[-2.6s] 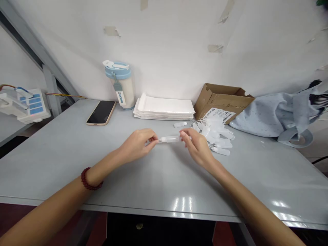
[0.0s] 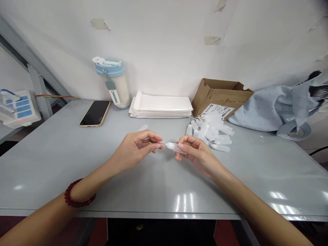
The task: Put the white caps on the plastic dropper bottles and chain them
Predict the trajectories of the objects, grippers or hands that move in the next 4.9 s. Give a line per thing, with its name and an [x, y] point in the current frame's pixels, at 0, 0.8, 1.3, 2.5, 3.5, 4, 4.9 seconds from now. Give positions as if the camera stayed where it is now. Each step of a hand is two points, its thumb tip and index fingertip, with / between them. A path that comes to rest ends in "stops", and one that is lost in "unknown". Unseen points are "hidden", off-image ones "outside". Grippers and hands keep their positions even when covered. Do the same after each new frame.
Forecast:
left hand: [163, 145]/[162, 144] [163, 146]/[162, 145] [163, 148]/[164, 149] [160, 150]/[163, 152] [163, 152]/[167, 154] stops
right hand: [180, 145]/[181, 149] [179, 146]/[182, 148] [178, 146]/[183, 146] [180, 142]/[184, 147] [178, 148]/[183, 149] stops

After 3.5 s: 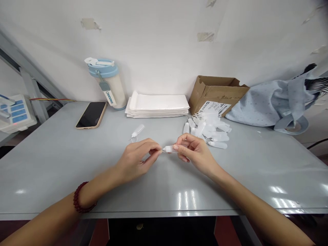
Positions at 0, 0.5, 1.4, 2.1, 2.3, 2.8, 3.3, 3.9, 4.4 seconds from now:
translucent dropper bottle with white cap: [172, 149] [170, 151] [172, 149] [172, 146] [172, 146] [171, 149] [168, 142] [145, 131] [143, 130]
left hand: [159, 151]/[163, 153] [162, 151]/[164, 154] [160, 151]/[165, 154] [160, 150]/[164, 150] [160, 149]/[163, 150] [159, 151]/[164, 154] [157, 146]/[158, 148] [139, 138]/[137, 143] [142, 137]/[137, 141]
right hand: [174, 146]/[179, 148] [171, 149]/[175, 143] [172, 147]/[173, 150] [173, 144]/[172, 147] [174, 144]/[172, 147] [171, 148]/[170, 150] [169, 146]/[171, 138] [181, 133]/[180, 133] [190, 133]/[186, 131]

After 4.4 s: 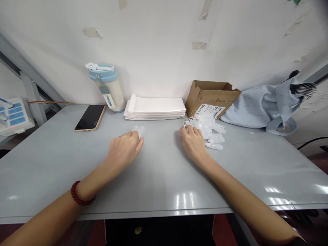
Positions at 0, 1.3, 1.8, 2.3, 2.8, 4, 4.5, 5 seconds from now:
translucent dropper bottle with white cap: [186, 126] [163, 146] [170, 138] [170, 141] [169, 143] [167, 143] [167, 145] [167, 147]
left hand: [140, 139]/[134, 143] [162, 158]/[166, 155] [152, 142]/[152, 138] [153, 142]/[155, 143] [156, 143]/[158, 145] [156, 145]/[158, 144] [155, 145]/[156, 148] [156, 147]/[156, 152]
right hand: [186, 135]/[182, 132] [163, 150]/[162, 145] [172, 138]/[170, 142] [174, 138]/[174, 148] [172, 141]/[171, 149] [169, 143]/[165, 147] [169, 144]/[165, 148] [167, 147]/[163, 150]

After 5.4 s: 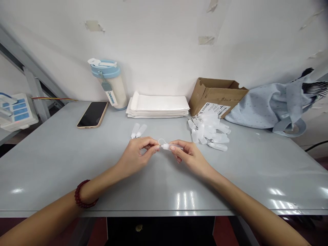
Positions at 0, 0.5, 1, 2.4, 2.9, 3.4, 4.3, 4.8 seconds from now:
translucent dropper bottle with white cap: [171, 147] [170, 146] [170, 146] [166, 155] [148, 132] [145, 132] [144, 134] hidden
translucent dropper bottle with white cap: hidden hidden hidden hidden hidden hidden [195, 129] [172, 158]
left hand: [158, 146]/[159, 151] [160, 145]/[160, 147] [159, 145]/[159, 149] [169, 163]/[172, 145] [151, 143]/[155, 129] [152, 142]/[151, 130] [146, 135]/[144, 133] [159, 142]/[160, 135]
right hand: [169, 147]/[165, 150] [171, 145]/[165, 148] [170, 146]/[165, 147] [165, 148]/[170, 164] [194, 127]/[194, 130] [198, 130]/[206, 132] [194, 130]/[199, 137] [170, 158]/[172, 160]

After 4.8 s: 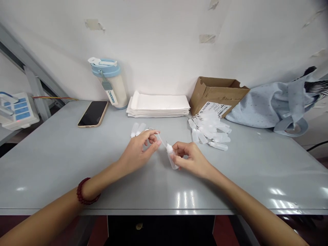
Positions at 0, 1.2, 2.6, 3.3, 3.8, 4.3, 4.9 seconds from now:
translucent dropper bottle with white cap: [172, 157] [173, 148] [173, 147] [173, 147] [172, 147] [171, 149] [173, 146]
left hand: [160, 141]/[161, 134] [159, 141]/[160, 145] [158, 141]/[160, 145] [158, 141]/[160, 145] [158, 143]/[160, 146] [159, 145]/[160, 150] [159, 143]/[160, 145]
right hand: [170, 158]/[173, 159] [174, 147]/[172, 153] [175, 146]/[172, 150] [175, 146]/[172, 151] [173, 146]/[169, 150] [171, 148]/[168, 153] [175, 143]/[171, 149]

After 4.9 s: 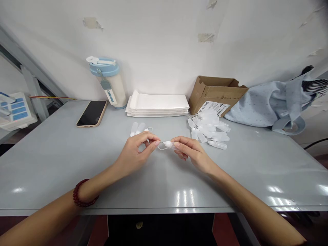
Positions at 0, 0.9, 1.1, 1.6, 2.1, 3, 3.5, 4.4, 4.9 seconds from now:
translucent dropper bottle with white cap: [172, 145] [169, 150] [168, 151] [170, 152] [168, 152] [159, 138] [154, 134] [151, 133] [151, 133]
translucent dropper bottle with white cap: [191, 123] [191, 123] [191, 123] [191, 123] [191, 123] [191, 123] [191, 122] [185, 124] [172, 135]
left hand: [158, 142]/[160, 145] [158, 145]/[159, 149] [158, 145]/[160, 149] [155, 138]/[158, 138] [170, 163]/[169, 146] [161, 151]/[164, 139] [158, 146]/[157, 141] [156, 142]/[158, 134] [153, 135]/[157, 131]
right hand: [174, 142]/[170, 148] [167, 149]/[165, 154] [167, 150]/[165, 156] [168, 146]/[166, 154] [162, 151]/[170, 146] [167, 145]/[165, 144] [188, 128]/[187, 124] [186, 130]/[183, 130] [177, 142]/[175, 144]

